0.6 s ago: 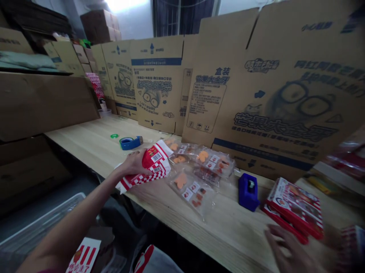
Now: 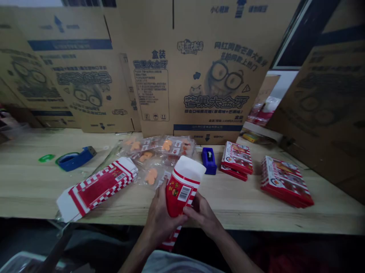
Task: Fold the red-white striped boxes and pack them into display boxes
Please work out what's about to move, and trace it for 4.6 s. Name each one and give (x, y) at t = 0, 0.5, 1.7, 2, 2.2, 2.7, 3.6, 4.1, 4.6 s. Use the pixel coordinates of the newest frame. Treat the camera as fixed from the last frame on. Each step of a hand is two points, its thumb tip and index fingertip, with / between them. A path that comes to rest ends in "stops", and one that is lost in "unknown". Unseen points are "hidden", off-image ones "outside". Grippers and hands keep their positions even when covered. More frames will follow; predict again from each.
red-white striped box: (180, 199) (179, 207) (178, 230) (178, 230) (179, 234) (181, 232) (183, 233) (185, 233) (185, 236)
left hand: (183, 213)/(167, 179) (169, 197)/(167, 196) (169, 196)/(169, 197) (170, 194)/(168, 187) (171, 197)/(172, 198) (172, 194)/(174, 195) (172, 198)/(173, 201) (173, 197)/(173, 200) (177, 200)/(176, 200)
right hand: (184, 208)/(181, 190) (192, 195)/(187, 192) (195, 195)/(194, 194) (196, 195)/(195, 186) (195, 197)/(196, 198) (194, 196)/(195, 190) (212, 175)/(213, 171) (212, 161)/(211, 164) (213, 171)/(212, 175)

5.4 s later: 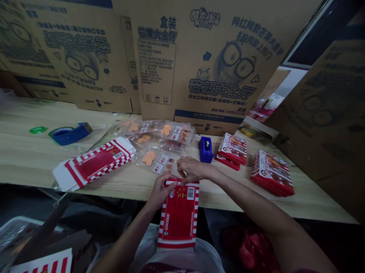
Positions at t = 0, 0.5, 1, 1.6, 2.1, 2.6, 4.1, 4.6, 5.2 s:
red-white striped box: (180, 212) (181, 214) (122, 197) (154, 178) (153, 177) (156, 181) (176, 210) (177, 210) (175, 214)
clear candy packet: (159, 162) (159, 162) (160, 164) (201, 165) (201, 185) (198, 183) hidden hidden hidden
left hand: (178, 182)/(178, 182) (176, 188)/(176, 187) (91, 205)/(87, 201) (147, 195)/(142, 168) (154, 193)/(159, 165) (158, 198)/(163, 168) (171, 197)/(163, 173) (171, 198)/(166, 174) (167, 186)/(163, 189)
right hand: (180, 186)/(186, 179) (182, 182)/(186, 182) (159, 152)/(159, 154) (204, 148)/(202, 144) (195, 166)/(188, 163) (187, 175)/(179, 174) (194, 192)/(196, 179) (193, 190)/(194, 178) (187, 187)/(190, 192)

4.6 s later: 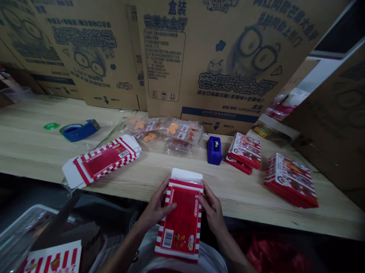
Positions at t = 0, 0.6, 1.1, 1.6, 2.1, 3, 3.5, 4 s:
red-white striped box: (181, 216) (179, 220) (177, 223) (177, 225) (176, 226) (173, 223) (173, 213) (172, 203)
left hand: (175, 204)/(171, 176) (172, 189)/(168, 192) (169, 191)/(171, 184) (169, 187)/(169, 190) (169, 192)/(169, 193) (165, 197)/(164, 200) unknown
right hand: (200, 195)/(201, 181) (193, 192)/(196, 197) (191, 193)/(188, 191) (189, 187)/(189, 190) (191, 192)/(189, 195) (219, 153)/(218, 155) (220, 150)/(218, 154) (221, 161)/(220, 167)

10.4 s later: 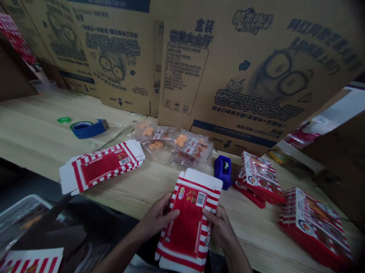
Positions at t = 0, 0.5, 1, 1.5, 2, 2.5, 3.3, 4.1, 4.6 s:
red-white striped box: (189, 220) (177, 235) (178, 238) (178, 241) (178, 241) (177, 243) (179, 240) (149, 240) (148, 231)
left hand: (180, 209)/(183, 199) (174, 207)/(175, 191) (173, 195)/(176, 187) (174, 201)/(175, 204) (174, 202)/(173, 205) (171, 207)/(174, 207) (176, 208)/(177, 205) (179, 202)/(179, 201) (172, 206)/(175, 204)
right hand: (202, 210)/(198, 203) (201, 209)/(199, 198) (201, 207)/(198, 201) (198, 211)/(197, 208) (199, 208)/(199, 212) (206, 210)/(205, 206) (230, 184)/(225, 184) (182, 209)/(190, 213) (175, 215)/(177, 213)

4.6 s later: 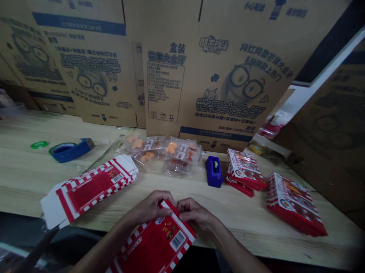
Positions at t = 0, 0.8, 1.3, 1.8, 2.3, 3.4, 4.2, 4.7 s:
red-white striped box: (153, 244) (153, 212) (159, 211) (162, 205) (164, 210) (181, 224) (186, 247) (183, 228)
clear candy packet: (182, 151) (181, 153) (203, 180) (214, 223) (200, 211) hidden hidden hidden
left hand: (173, 213)/(175, 210) (143, 221)/(154, 207) (155, 232)/(169, 192) (165, 225)/(171, 189) (171, 234)/(174, 194) (177, 211)/(170, 187) (179, 224)/(174, 225) (171, 214)/(168, 208)
right hand: (177, 221)/(179, 219) (175, 137)/(178, 139) (208, 162)/(207, 161) (206, 198)/(196, 193) (204, 197)/(198, 190) (201, 206)/(207, 203) (202, 221)/(204, 231) (195, 218)/(197, 221)

